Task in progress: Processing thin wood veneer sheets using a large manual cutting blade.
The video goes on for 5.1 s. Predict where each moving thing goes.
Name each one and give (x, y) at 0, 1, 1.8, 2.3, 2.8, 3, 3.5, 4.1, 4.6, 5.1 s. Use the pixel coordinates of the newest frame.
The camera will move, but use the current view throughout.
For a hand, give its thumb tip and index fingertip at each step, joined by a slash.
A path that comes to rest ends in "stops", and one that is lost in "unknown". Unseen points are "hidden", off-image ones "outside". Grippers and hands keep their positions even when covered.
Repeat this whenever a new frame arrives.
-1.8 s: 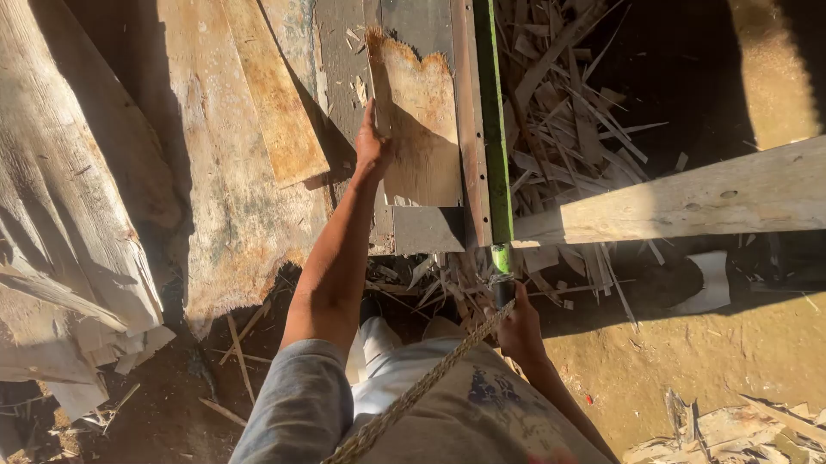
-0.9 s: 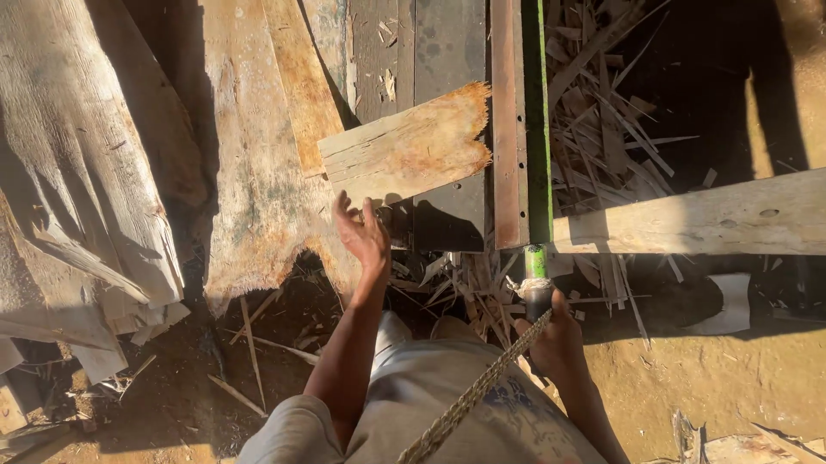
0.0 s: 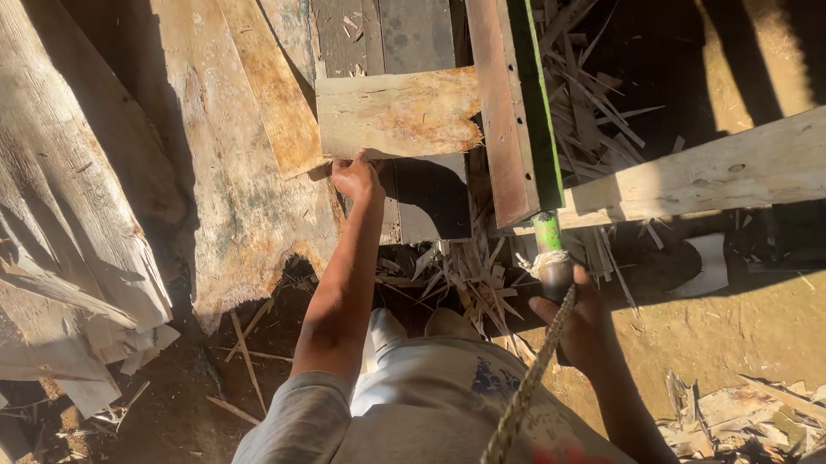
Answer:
cutter blade with green lever handle: (516, 116) (492, 119) (486, 135) (470, 97) (474, 42) (467, 60) (457, 57) (464, 66) (467, 75) (471, 67)
small rectangular veneer piece: (398, 115) (419, 155) (436, 127) (375, 173) hidden hidden hidden hidden hidden hidden
long tapered veneer strip: (266, 75) (266, 75) (266, 75) (266, 75) (266, 75) (266, 75) (234, 41) (245, 37) (240, 47) (277, 44)
left hand: (363, 150)/(353, 147) (382, 166)/(349, 131) (409, 135)/(395, 106) (363, 186)/(354, 174) outside (237, 234)/(233, 235) (300, 147)/(252, 152) (308, 144)/(268, 145) (325, 132)/(256, 131) (280, 140)/(272, 109)
right hand: (536, 301)/(545, 278) (500, 311)/(513, 307) (481, 293)/(500, 272) (494, 293)/(509, 278) (525, 304)/(533, 292) (506, 281)/(518, 268) (491, 293)/(503, 285) (484, 293)/(502, 282) (492, 300)/(502, 284) (490, 301)/(501, 283)

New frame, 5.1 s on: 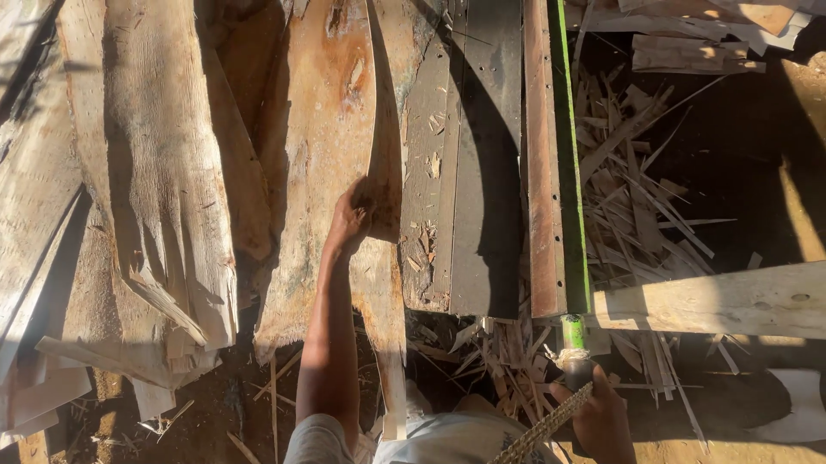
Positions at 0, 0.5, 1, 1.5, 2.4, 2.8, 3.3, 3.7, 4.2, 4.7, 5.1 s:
cutter blade with green lever handle: (555, 161) (559, 190) (572, 217) (552, 212) (560, 164) (572, 146) (557, 164) (548, 161) (547, 173) (562, 161) (562, 161)
long tapered veneer strip: (386, 129) (372, 249) (342, 222) (348, 204) (354, 265) hidden hidden hidden hidden hidden hidden
large veneer sheet with orange stain and holes: (325, 142) (325, 142) (325, 142) (325, 142) (325, 142) (325, 142) (321, 203) (317, 195) (368, 208) (373, 199) (359, 192)
left hand: (371, 207)/(368, 179) (254, 326)/(265, 307) (236, 211)/(258, 193) (246, 243)/(256, 227) (371, 333)/(375, 325) (91, 311)/(64, 307) (360, 334)/(321, 326) (376, 335)/(377, 334) (476, 339)/(473, 335) (353, 368)/(341, 365) (346, 336)/(342, 347)
right hand: (554, 394)/(568, 376) (560, 399)/(580, 385) (577, 421)/(601, 402) (535, 398)/(552, 384) (563, 393)/(593, 380) (589, 386)/(585, 366) (567, 392)/(575, 383) (555, 403)/(565, 392) (564, 402)/(563, 382) (511, 408)/(511, 402) (465, 390)/(467, 364)

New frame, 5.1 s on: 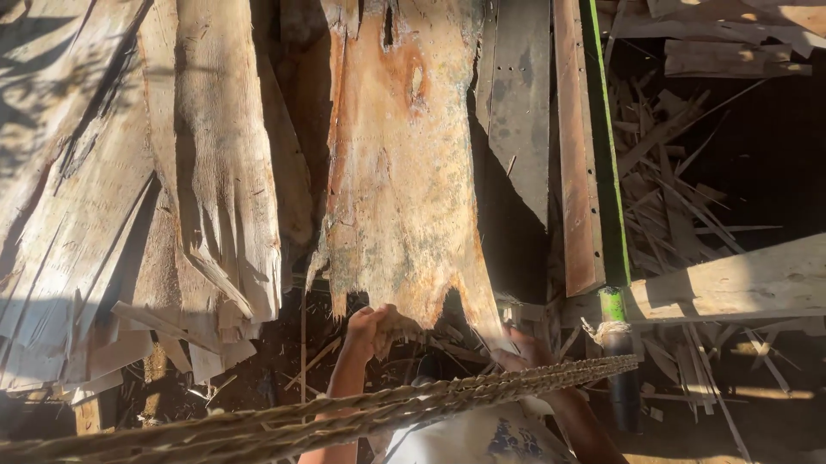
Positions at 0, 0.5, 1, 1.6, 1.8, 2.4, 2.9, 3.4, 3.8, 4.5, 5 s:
cutter blade with green lever handle: (587, 148) (587, 148) (587, 148) (592, 151) (595, 150) (598, 153) (592, 159) (600, 162) (600, 160) (590, 148) (573, 152)
large veneer sheet with orange stain and holes: (403, 168) (387, 117) (429, 161) (429, 182) (433, 182) (448, 189) (450, 180) (457, 182) (462, 185) (453, 176) (455, 184)
left hand: (383, 303)/(379, 313) (392, 248)/(386, 248) (391, 290)/(390, 294) (415, 318)/(418, 314) (426, 322)/(428, 315) (431, 328)/(435, 321) (437, 318)/(442, 308) (439, 314)/(439, 309) (438, 315)/(444, 314) (445, 309)/(449, 315) (438, 309)/(446, 314)
right hand: (495, 351)/(497, 329) (476, 282)/(472, 270) (526, 399)/(526, 390) (602, 373)/(604, 354) (607, 377)/(609, 355) (597, 372)/(607, 349) (595, 369)/(603, 345) (599, 367)/(615, 341) (595, 370)/(615, 345) (603, 356)/(619, 341) (577, 358)/(583, 348)

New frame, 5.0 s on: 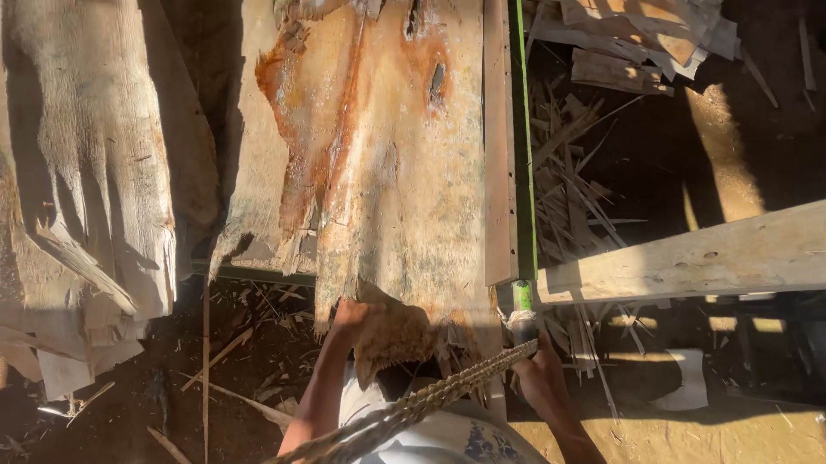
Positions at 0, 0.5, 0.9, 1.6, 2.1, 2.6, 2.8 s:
cutter blade with green lever handle: (508, 142) (523, 132) (520, 132) (520, 131) (522, 147) (526, 139) (527, 139)
large veneer sheet with orange stain and holes: (394, 168) (411, 161) (398, 156) (412, 166) (427, 157) (412, 161) (422, 161)
left hand: (375, 298)/(383, 302) (388, 288)/(388, 289) (381, 295)/(371, 296) (370, 281)/(375, 270) (377, 266)/(372, 239) (391, 290)/(381, 302) (392, 276)/(389, 267)
right hand: (511, 343)/(516, 332) (527, 347)/(533, 344) (523, 345)/(530, 336) (520, 353)/(532, 341) (527, 350)/(546, 328) stops

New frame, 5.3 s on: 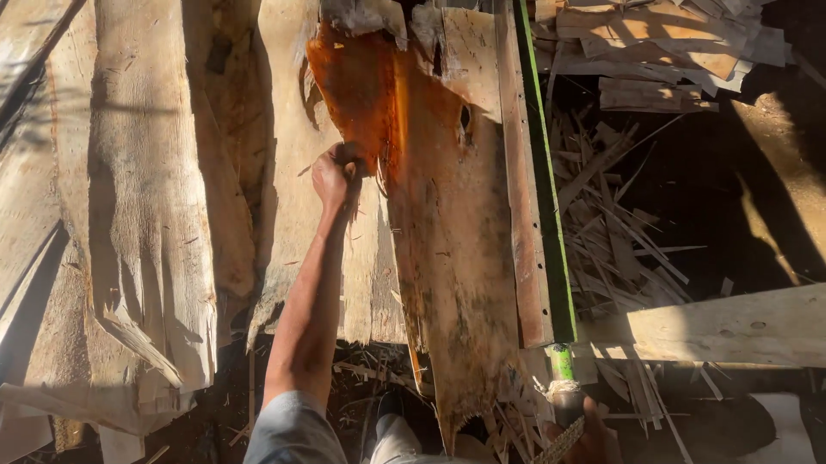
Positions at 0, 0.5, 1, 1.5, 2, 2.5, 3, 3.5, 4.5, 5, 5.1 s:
large veneer sheet with orange stain and holes: (439, 206) (425, 208) (446, 222) (459, 224) (462, 200) (458, 207) (457, 208) (493, 215) (495, 200) (508, 208) (512, 208)
long pale veneer sheet with split knot: (297, 180) (297, 180) (297, 180) (297, 180) (297, 180) (297, 180) (297, 180) (297, 180) (349, 168) (344, 169) (338, 164)
left hand: (350, 162)/(353, 151) (346, 178)/(346, 185) (376, 210)/(380, 211) (383, 225)/(382, 207) (309, 362)/(297, 363) (344, 326)/(334, 315) (359, 340)/(352, 300) (356, 349)/(357, 308) (375, 106)/(361, 98) (320, 51)/(323, 56) (310, 39)/(312, 41)

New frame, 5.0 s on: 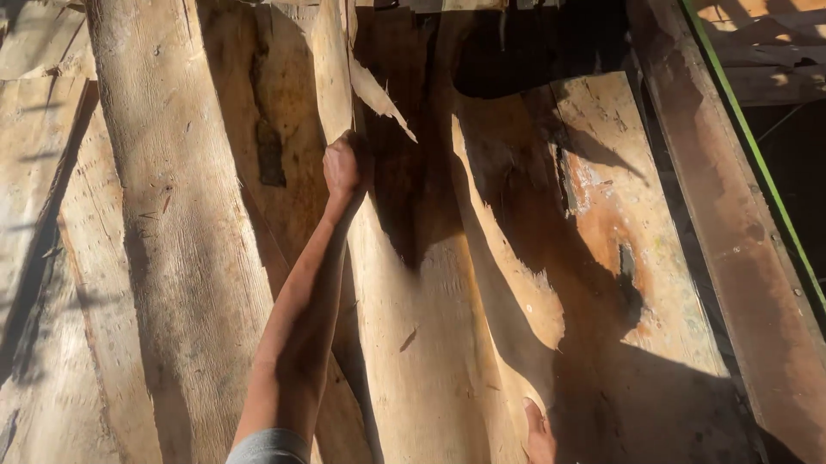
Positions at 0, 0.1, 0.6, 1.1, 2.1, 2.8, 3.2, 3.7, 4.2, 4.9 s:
cutter blade with green lever handle: (742, 226) (742, 226) (742, 226) (742, 226) (742, 226) (742, 226) (742, 226) (742, 226) (742, 226) (730, 285)
large veneer sheet with orange stain and holes: (600, 296) (605, 296) (570, 298) (583, 325) (605, 328) (589, 326) (546, 311) (555, 310) (561, 288) (546, 229)
long pale veneer sheet with split knot: (407, 284) (405, 286) (252, 202) (245, 240) (231, 312) stops
left hand: (360, 138)/(363, 141) (352, 131)/(353, 131) (141, 107)/(126, 105) unknown
right hand: (526, 401)/(551, 392) (528, 397)/(546, 386) (511, 377)/(510, 374) (511, 352)/(520, 353) outside/(672, 462) outside outside outside outside outside

